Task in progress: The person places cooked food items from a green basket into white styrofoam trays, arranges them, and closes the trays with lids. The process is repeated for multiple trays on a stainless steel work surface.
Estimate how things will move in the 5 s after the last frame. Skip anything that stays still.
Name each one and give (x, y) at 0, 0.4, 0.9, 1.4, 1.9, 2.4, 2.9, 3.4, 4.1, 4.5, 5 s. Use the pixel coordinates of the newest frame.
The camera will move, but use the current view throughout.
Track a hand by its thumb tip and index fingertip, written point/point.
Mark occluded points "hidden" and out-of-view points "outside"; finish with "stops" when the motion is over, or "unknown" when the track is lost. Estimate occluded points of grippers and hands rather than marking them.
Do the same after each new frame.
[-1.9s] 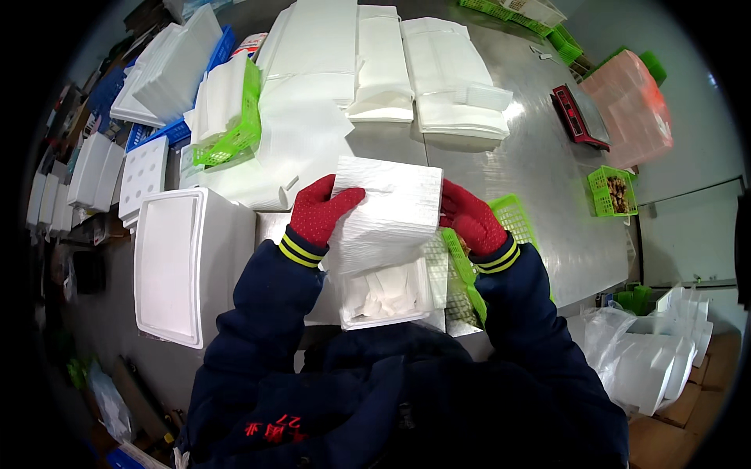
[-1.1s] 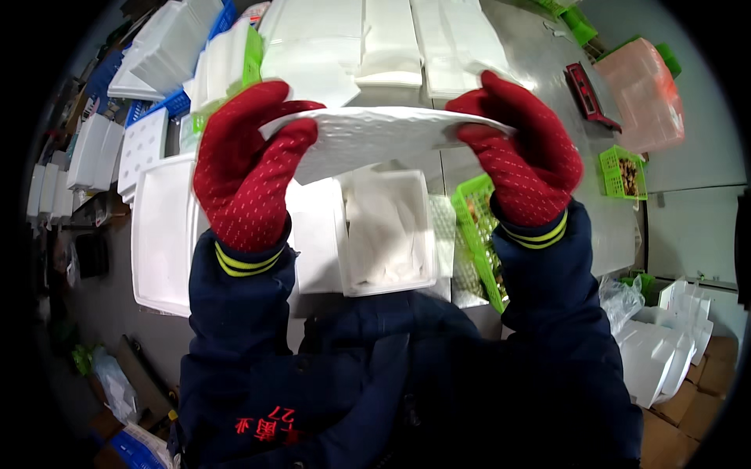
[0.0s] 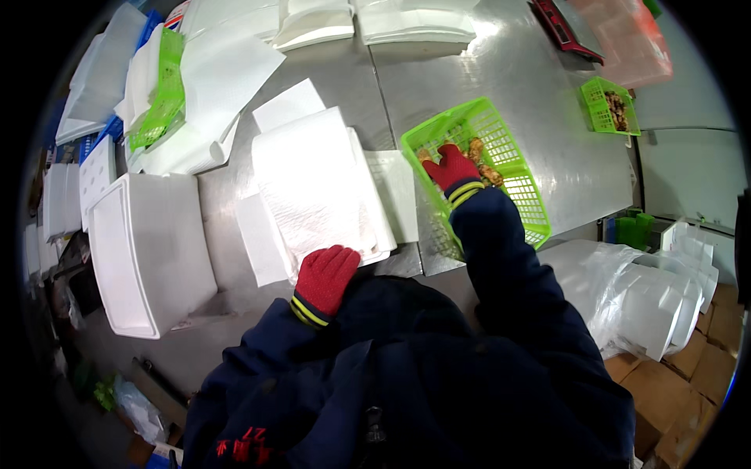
white paper liner sheet: (310, 188) (310, 186) (310, 186) (310, 186) (310, 186) (310, 186) (311, 183) (315, 183) (316, 170) (309, 172) (308, 163)
brown matsutake mushroom: (426, 158) (392, 204) (357, 242) (349, 242) (346, 247) (350, 245) stops
brown matsutake mushroom: (455, 153) (455, 153) (455, 153) (446, 137) (327, 254) (320, 256) stops
brown matsutake mushroom: (475, 150) (475, 150) (475, 150) (475, 150) (475, 150) (475, 150) (475, 150) (475, 150) (475, 150) (477, 146) (350, 230)
left hand: (349, 275)/(356, 256) (325, 252)/(319, 226) (347, 257)/(349, 241) (277, 243)/(268, 224) (319, 266)/(319, 249) (311, 260)/(314, 240) (303, 237)/(279, 213) (301, 239)/(287, 241) (322, 257)/(319, 242) (298, 236)/(293, 215) (341, 236)/(342, 214)
right hand: (427, 164)/(441, 149) (401, 214)/(400, 188) (471, 167)/(477, 156) (432, 144)/(440, 121) (353, 250)/(348, 244) (348, 231)/(342, 215) (367, 218)/(374, 211) (366, 228)/(375, 219) (355, 248)/(355, 233) (468, 151)/(482, 146) (363, 235)/(346, 217)

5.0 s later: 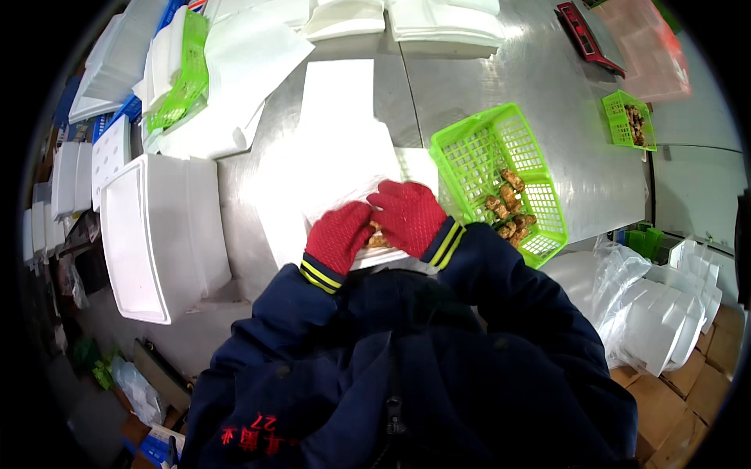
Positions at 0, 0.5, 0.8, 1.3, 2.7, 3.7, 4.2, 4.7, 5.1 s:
brown matsutake mushroom: (513, 179) (506, 176) (464, 188) (345, 227) (339, 228) (343, 236) (340, 229) stops
left hand: (366, 230)/(369, 209) (364, 235)/(377, 213) (305, 216)/(306, 195) (337, 240)/(335, 215) (319, 237)/(314, 225) (327, 247)/(329, 225) (329, 246)/(325, 234) (327, 215)/(306, 191) (322, 223)/(310, 224)
right hand: (387, 231)/(372, 212) (507, 184)/(514, 170) (498, 172)/(504, 164) (353, 223)/(356, 213) (373, 226)/(367, 209) (358, 235)/(357, 229) (380, 205)/(379, 184) (396, 205)/(409, 203) (393, 206)/(395, 198)

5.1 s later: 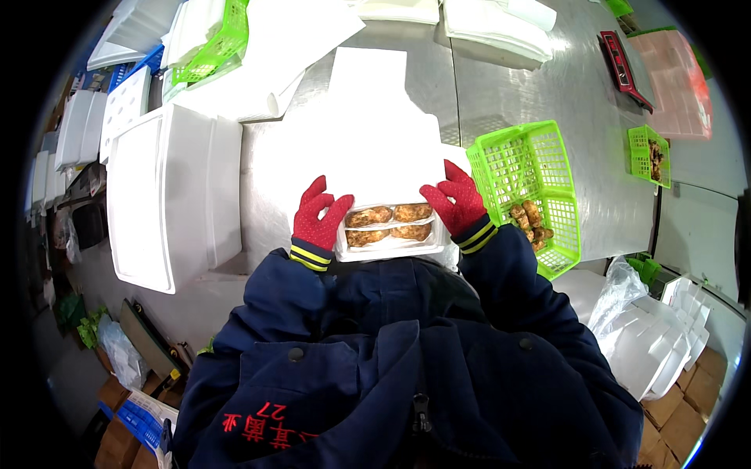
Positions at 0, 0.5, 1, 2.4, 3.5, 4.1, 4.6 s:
brown matsutake mushroom: hidden hidden hidden (444, 188) (371, 198) (365, 199) (365, 199)
left hand: (351, 206)/(338, 204) (362, 216)/(367, 202) (356, 206)/(357, 185) (357, 202)/(351, 169) (356, 209)/(358, 198) (350, 184)/(321, 150) (346, 188)/(334, 191)
right hand: (427, 200)/(430, 192) (422, 194)/(431, 168) (515, 211)/(518, 196) (451, 201)/(457, 173) (407, 203)/(403, 196) (423, 161)/(432, 148) (414, 177)/(422, 171)

